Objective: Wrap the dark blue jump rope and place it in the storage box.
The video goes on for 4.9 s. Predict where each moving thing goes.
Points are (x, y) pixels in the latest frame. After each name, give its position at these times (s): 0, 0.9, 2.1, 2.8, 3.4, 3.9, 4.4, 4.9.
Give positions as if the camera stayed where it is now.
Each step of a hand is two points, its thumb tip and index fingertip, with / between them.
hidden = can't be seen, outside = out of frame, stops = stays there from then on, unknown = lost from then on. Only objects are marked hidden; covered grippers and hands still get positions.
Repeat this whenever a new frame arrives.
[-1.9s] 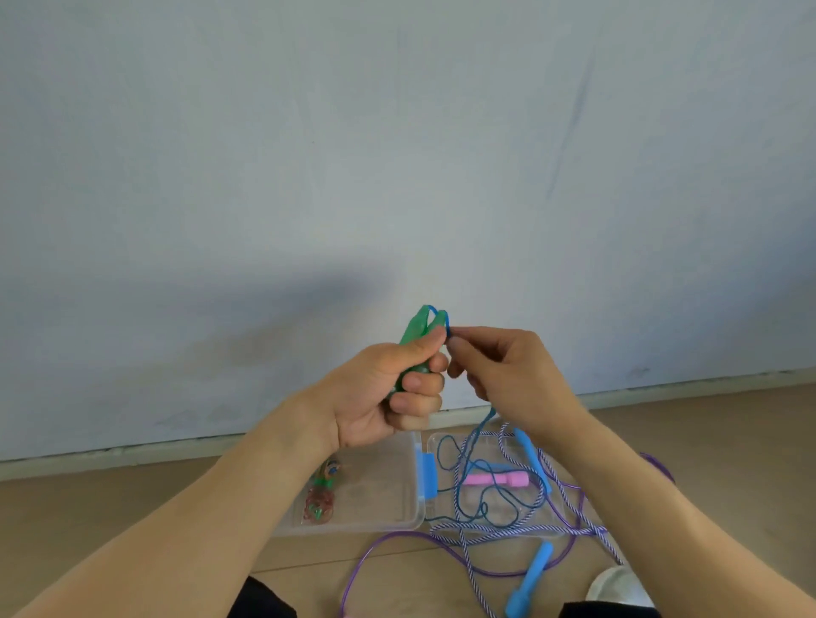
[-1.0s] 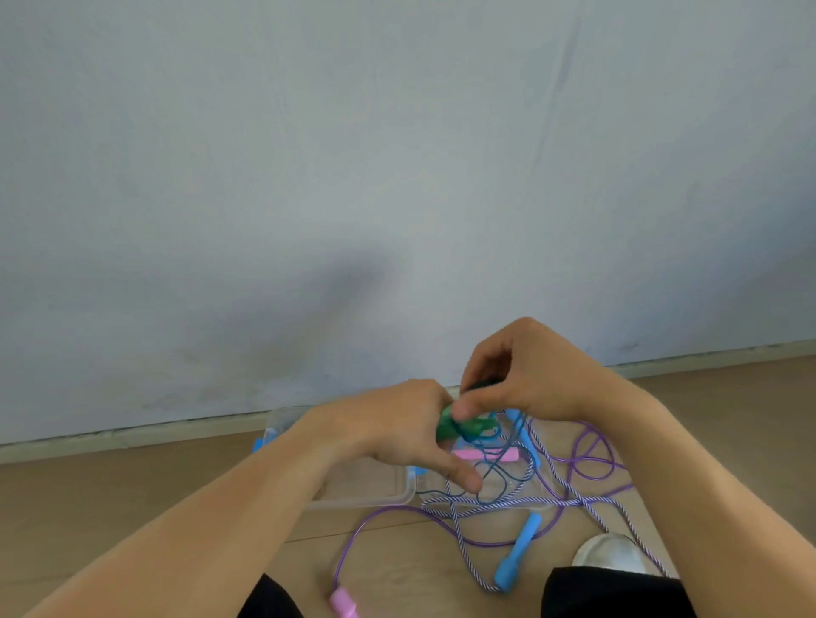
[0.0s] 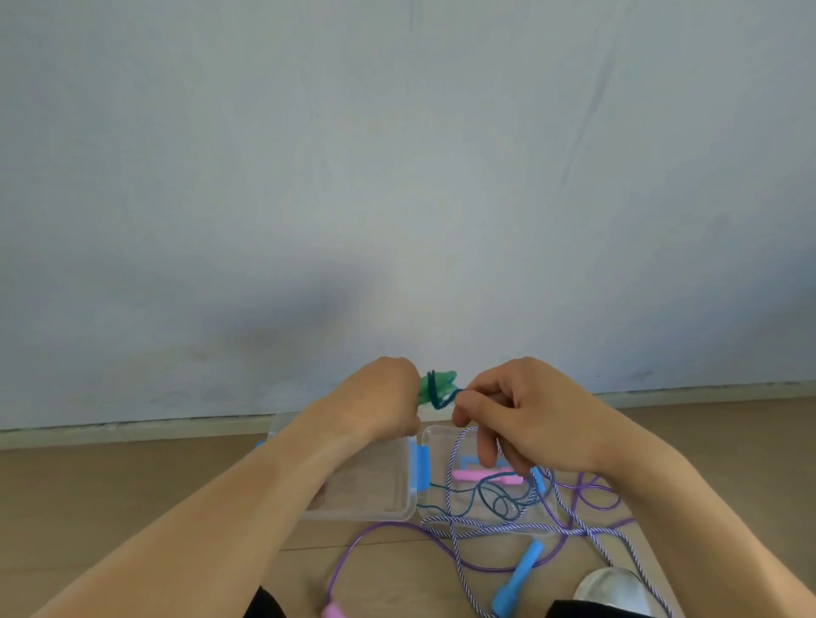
dark blue jump rope with green handles: (435, 389) (424, 332) (438, 345) (450, 415) (463, 373) (434, 344) (420, 333) (432, 328)
left hand: (409, 410)/(397, 405) (437, 375)/(422, 338) (452, 310)/(458, 344) (457, 334)/(438, 427) (480, 334)/(483, 411) (424, 311)/(442, 360) (420, 308)/(449, 346) (419, 293)/(445, 333)
right hand: (459, 396)/(459, 429) (457, 363)/(457, 400) (459, 349)/(459, 373) (443, 399)/(454, 391) (500, 370)/(473, 368) (464, 341)/(471, 390) (495, 345)/(498, 378) (501, 329)/(493, 358)

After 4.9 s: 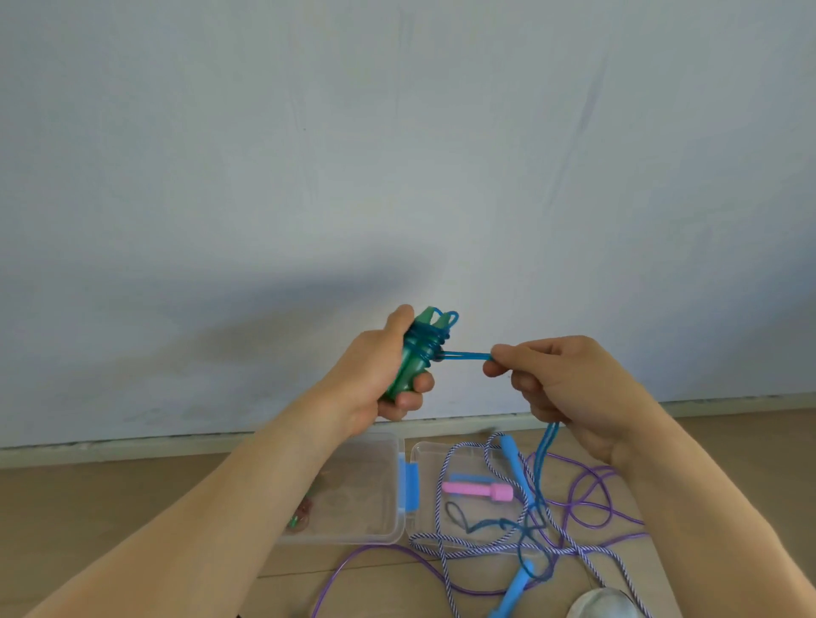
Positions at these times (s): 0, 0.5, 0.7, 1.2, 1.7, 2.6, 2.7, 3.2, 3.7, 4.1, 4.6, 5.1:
dark blue jump rope with green handles: (421, 347) (447, 450) (460, 466) (449, 374) (354, 303) (424, 352) (444, 356) (423, 349) (441, 413) (476, 478) (447, 364) (445, 330)
left hand: (408, 310)/(434, 351) (464, 364)/(452, 462) (483, 370)/(469, 489) (472, 333)/(479, 404) (343, 271)/(370, 302) (431, 317)/(445, 367) (453, 321)/(467, 372) (424, 323)/(445, 363) (454, 378)/(435, 428) (494, 384)/(491, 493) (451, 334)/(471, 389) (438, 309)/(479, 326)
right hand: (491, 348)/(484, 378) (453, 420)/(461, 445) (453, 431)/(489, 409) (479, 366)/(480, 397) (485, 375)/(491, 418) (509, 362)/(500, 364) (471, 345)/(451, 368) (451, 380)/(457, 411) (442, 420)/(446, 419) (466, 458)/(479, 431) (470, 377)/(461, 387) (465, 382)/(457, 407)

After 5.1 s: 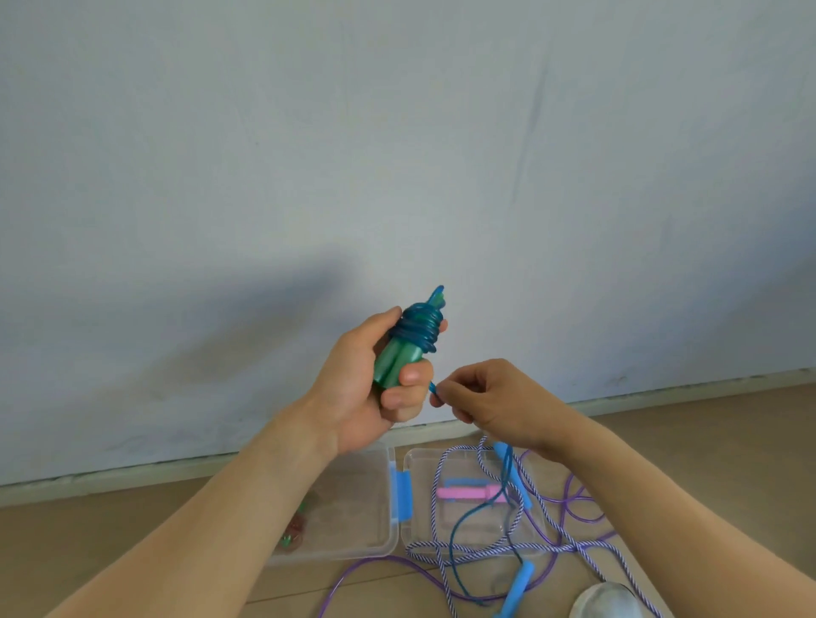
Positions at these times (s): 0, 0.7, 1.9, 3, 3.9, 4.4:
dark blue jump rope with green handles: (414, 334) (446, 428) (453, 384) (443, 447) (422, 410) (395, 361)
left hand: (405, 313)/(447, 327) (450, 372)/(438, 442) (460, 355)/(474, 377) (464, 376)/(468, 451) (433, 375)/(443, 425) (386, 344)/(425, 367)
right hand: (439, 384)/(433, 410) (455, 374)/(476, 422) (438, 392)/(456, 426) (451, 375)/(463, 380) (459, 369)/(452, 382) (444, 368)/(447, 393)

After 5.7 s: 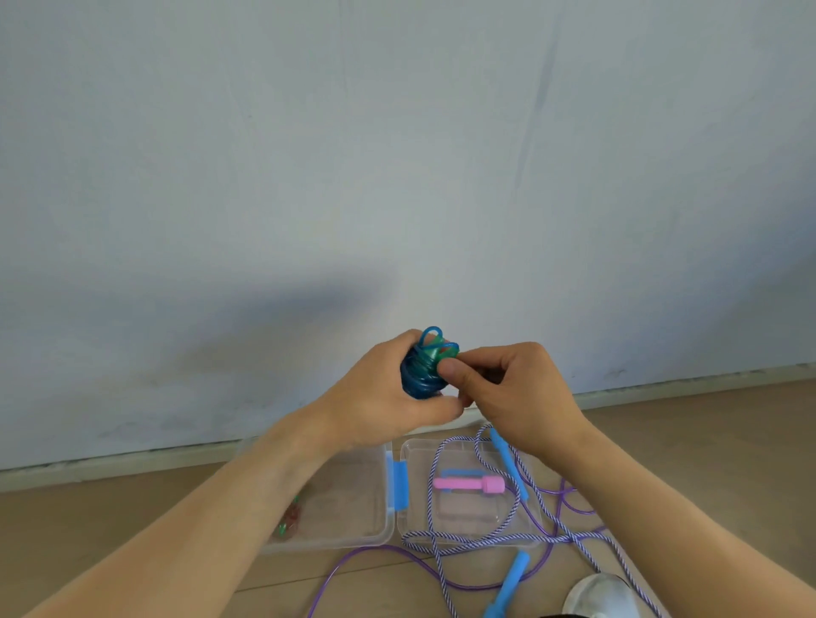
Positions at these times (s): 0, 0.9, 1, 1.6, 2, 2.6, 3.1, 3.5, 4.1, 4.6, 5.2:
dark blue jump rope with green handles: (425, 367) (419, 350) (419, 351) (404, 369) (414, 375) (423, 355) (427, 347) (428, 350) (438, 386) (449, 392) (419, 451)
left hand: (463, 403)/(452, 366) (433, 363)/(442, 363) (435, 364)/(445, 367) (420, 345)/(444, 353) (419, 345)/(450, 370) (406, 332)/(432, 352) (432, 344)/(420, 368) (434, 353)/(410, 379) (440, 394)/(423, 399) (474, 377)/(452, 413) (463, 394)/(464, 432)
right hand: (443, 359)/(437, 375) (459, 334)/(452, 322) (466, 333)/(463, 310) (466, 320)/(457, 314) (451, 332)/(451, 331) (453, 352)/(425, 330) (446, 351)/(453, 332) (444, 353)/(448, 343) (463, 376)/(445, 378) (484, 336)/(472, 349) (450, 348)/(444, 360)

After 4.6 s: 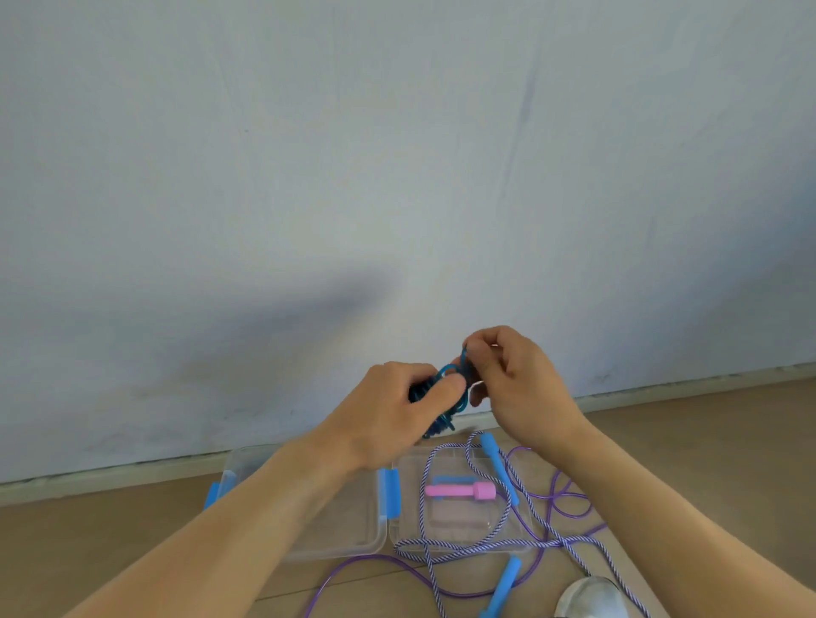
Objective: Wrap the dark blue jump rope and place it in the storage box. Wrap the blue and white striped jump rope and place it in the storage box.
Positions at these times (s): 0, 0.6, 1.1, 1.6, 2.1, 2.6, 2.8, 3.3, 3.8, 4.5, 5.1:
dark blue jump rope with green handles: (440, 398) (412, 456) (338, 441) (311, 514) stops
blue and white striped jump rope with blue handles: (469, 547) (469, 547) (469, 547) (469, 547) (469, 547) (469, 547) (469, 547) (478, 517) (537, 415) (508, 326) (400, 408)
left hand: (464, 381)/(444, 417) (454, 398)/(455, 435) (306, 435)/(284, 423) (251, 487)/(229, 502) (374, 466)/(357, 483) (448, 514)/(422, 497) (436, 544)/(416, 539) (496, 485)/(486, 506) (486, 261)/(506, 274) (468, 429)/(449, 448) (421, 329)/(395, 348)
right hand: (473, 342)/(462, 354) (441, 354)/(435, 365) (361, 417)/(356, 410) (318, 508)/(320, 494) (473, 499)/(463, 498) (527, 515)/(536, 499) (504, 513)/(514, 492) (481, 563)/(476, 527) (510, 407)/(519, 459) (568, 276)/(534, 303) (384, 505)/(393, 506)

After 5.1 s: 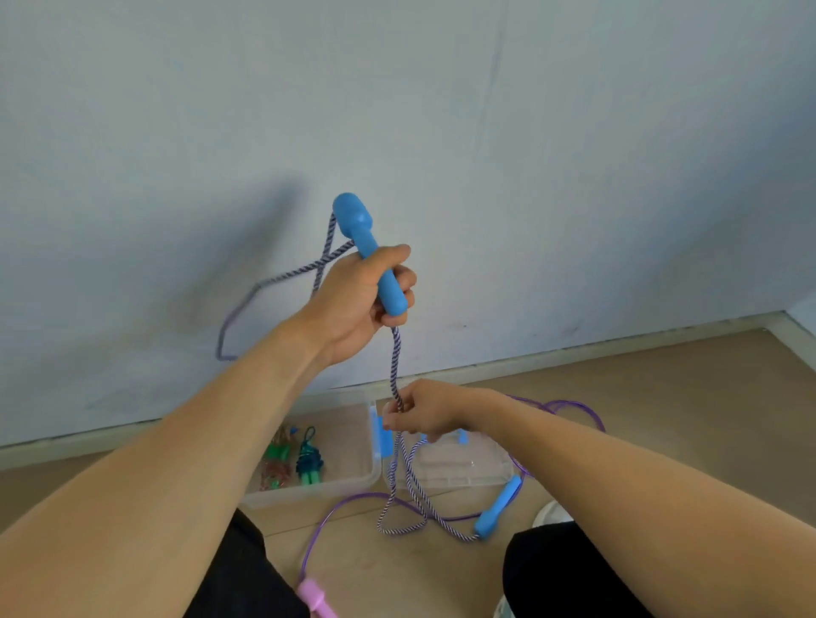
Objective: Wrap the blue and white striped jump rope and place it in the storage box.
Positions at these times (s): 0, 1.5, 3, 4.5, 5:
blue and white striped jump rope with blue handles: (393, 334) (430, 348) (404, 345) (386, 301) (400, 291)
left hand: (410, 253)/(389, 268) (427, 320)/(430, 313) (408, 322)/(428, 352) (376, 309)/(353, 334) (386, 282)/(392, 312)
right hand: (381, 422)/(388, 426) (581, 206)/(568, 227) (406, 270)/(419, 303) (386, 327)/(407, 347) (423, 286)/(424, 264)

